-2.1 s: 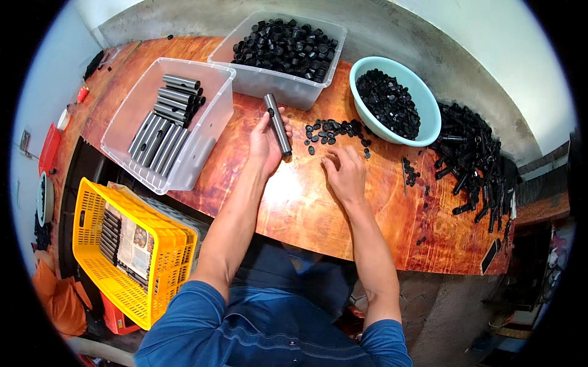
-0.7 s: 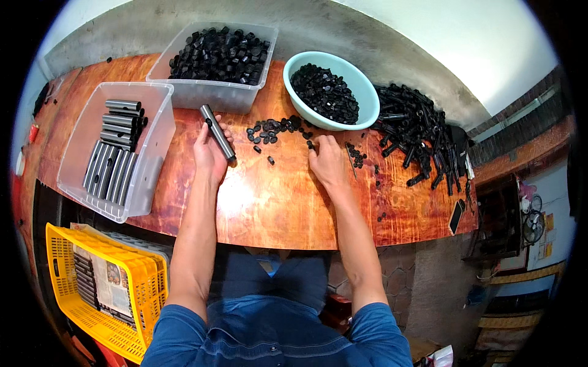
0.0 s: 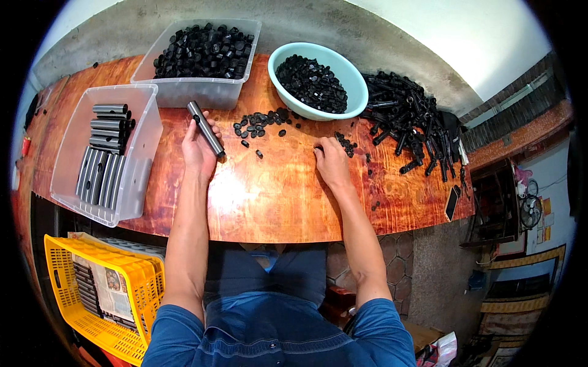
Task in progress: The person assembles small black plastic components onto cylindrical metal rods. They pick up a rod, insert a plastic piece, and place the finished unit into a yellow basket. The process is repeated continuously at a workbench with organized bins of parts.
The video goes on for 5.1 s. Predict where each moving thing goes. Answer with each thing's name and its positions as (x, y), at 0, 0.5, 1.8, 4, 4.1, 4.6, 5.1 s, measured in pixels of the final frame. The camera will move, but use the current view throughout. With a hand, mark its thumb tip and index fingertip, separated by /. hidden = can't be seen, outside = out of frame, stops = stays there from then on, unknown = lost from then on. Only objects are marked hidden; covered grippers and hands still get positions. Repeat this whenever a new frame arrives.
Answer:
gray metal tube with black end cap: (206, 129) (206, 130) (208, 132) (263, 164) stops
small black oval button: (259, 154) (259, 154) (252, 152) (275, 126) (273, 128) stops
left hand: (193, 119)/(207, 112) (193, 120)/(207, 113) (196, 120)/(211, 114) (259, 145)/(272, 148) stops
right hand: (318, 149)/(319, 147) (327, 158)/(327, 154) (263, 155)/(264, 147) (275, 145)/(274, 141) (274, 147)/(272, 142) (271, 149)/(272, 146) (271, 148)/(272, 147)

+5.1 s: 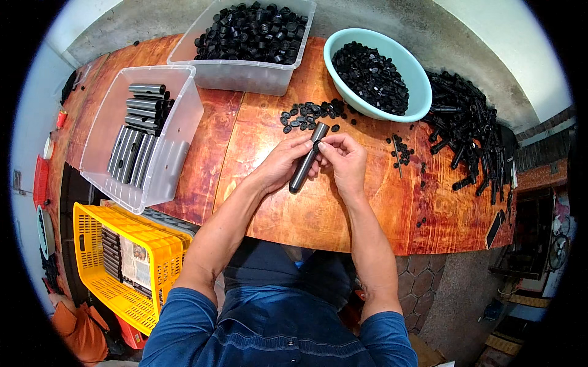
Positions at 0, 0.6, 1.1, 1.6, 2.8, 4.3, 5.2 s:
gray metal tube with black end cap: (309, 158) (305, 157) (296, 154) (296, 153) (297, 155) (297, 157) (297, 162)
left hand: (311, 139)/(323, 142) (312, 140)/(322, 144) (295, 126)/(312, 138) (295, 125)/(311, 134) (300, 129)/(315, 132) (298, 167)/(304, 146) (297, 173)/(297, 154)
right hand: (321, 144)/(323, 143) (321, 144)/(319, 141) (319, 144)/(319, 142) outside (317, 153)/(316, 145) (315, 158)/(312, 147) (317, 164)/(312, 153)

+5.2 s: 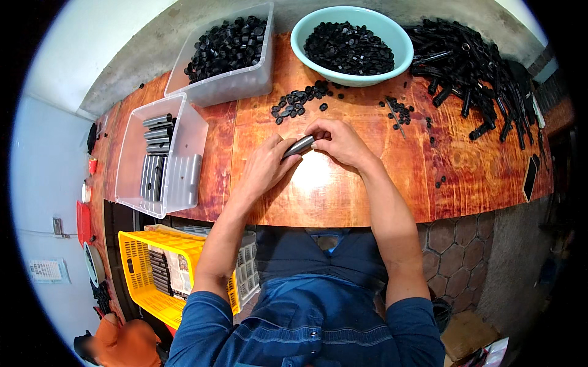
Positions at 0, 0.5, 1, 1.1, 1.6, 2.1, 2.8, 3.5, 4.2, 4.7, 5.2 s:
gray metal tube with black end cap: (296, 149) (296, 152) (303, 156) (300, 157) (296, 160) (297, 165) (277, 166) (251, 175) (244, 180) (248, 242) (177, 273)
left hand: (298, 159)/(294, 141) (300, 161)/(297, 145) (306, 165)/(302, 151) (305, 165)/(301, 152) (305, 166)/(299, 153) (304, 172)/(300, 158) (254, 151)/(285, 143) (233, 156)/(253, 157) (226, 159)/(247, 159) (242, 234)/(253, 220) (163, 268)/(168, 261)
right hand: (315, 146)/(309, 137) (315, 148)/(310, 140) (300, 114)/(309, 124) (291, 117)/(303, 120) (292, 122)/(301, 119) (291, 128)/(301, 124) (318, 102)/(315, 117) (316, 101)/(315, 116) (318, 103)/(319, 118) (326, 95)/(327, 108) (329, 90)/(330, 102)

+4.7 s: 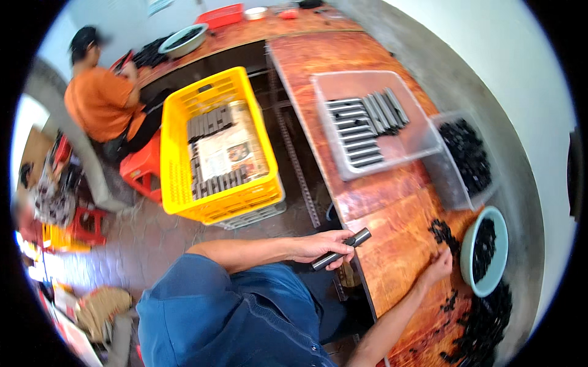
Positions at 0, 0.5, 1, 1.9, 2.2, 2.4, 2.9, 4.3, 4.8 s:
gray metal tube with black end cap: (341, 250) (251, 170) (249, 161) (254, 183) (252, 184) (253, 184) (253, 184) hidden hidden
left hand: (354, 247)/(360, 245) (252, 152)/(260, 154) (250, 152)/(245, 144) (255, 174)/(252, 172) (248, 168)/(247, 168) (253, 172)/(254, 171) (254, 172)/(252, 170) (338, 121)/(340, 114) (361, 104)/(357, 94)

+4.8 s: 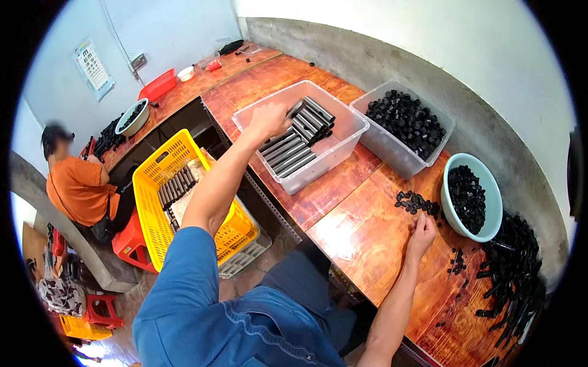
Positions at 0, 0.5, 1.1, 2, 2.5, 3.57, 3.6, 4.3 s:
gray metal tube with side hole: (293, 109) (396, 206) (391, 198) (392, 193) (387, 192) (390, 200) (390, 200) (385, 193)
left hand: (288, 122)/(284, 114) (398, 202)/(403, 203) (394, 185)/(403, 192) (392, 177)/(403, 186) (384, 175)/(397, 182) (388, 179)/(403, 187) (388, 179)/(403, 187) (384, 173)/(398, 180)
right hand: (423, 214)/(415, 223) (420, 215)/(414, 223) (416, 215)/(412, 221) (338, 307)/(339, 298) (410, 231)/(412, 229) (401, 235)/(403, 234) stops

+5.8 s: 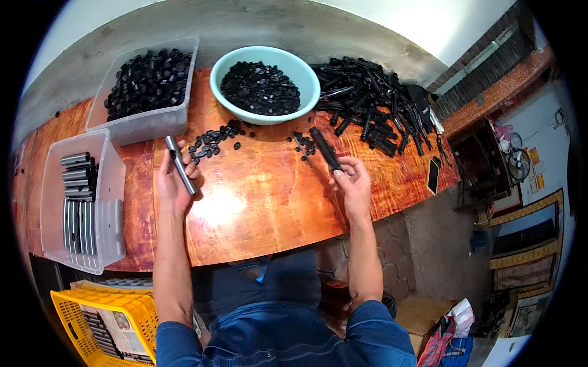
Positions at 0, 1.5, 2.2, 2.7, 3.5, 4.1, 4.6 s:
gray metal tube with side hole: (181, 165) (183, 166) (210, 180) (172, 167) (167, 164) (167, 163) (175, 163)
long black plastic insert: (325, 150) (220, 157) (238, 157) (233, 171) (207, 188) stops
left hand: (167, 150)/(183, 142) (186, 151)/(189, 145) (225, 176)/(225, 168) (152, 153)/(170, 145) (145, 155)/(158, 146) (146, 157)/(160, 143) (154, 156)/(168, 145)
right hand: (336, 171)/(340, 159) (250, 152)/(233, 151) (242, 160)/(237, 151) (239, 176)/(231, 166) (211, 192)/(208, 183) stops

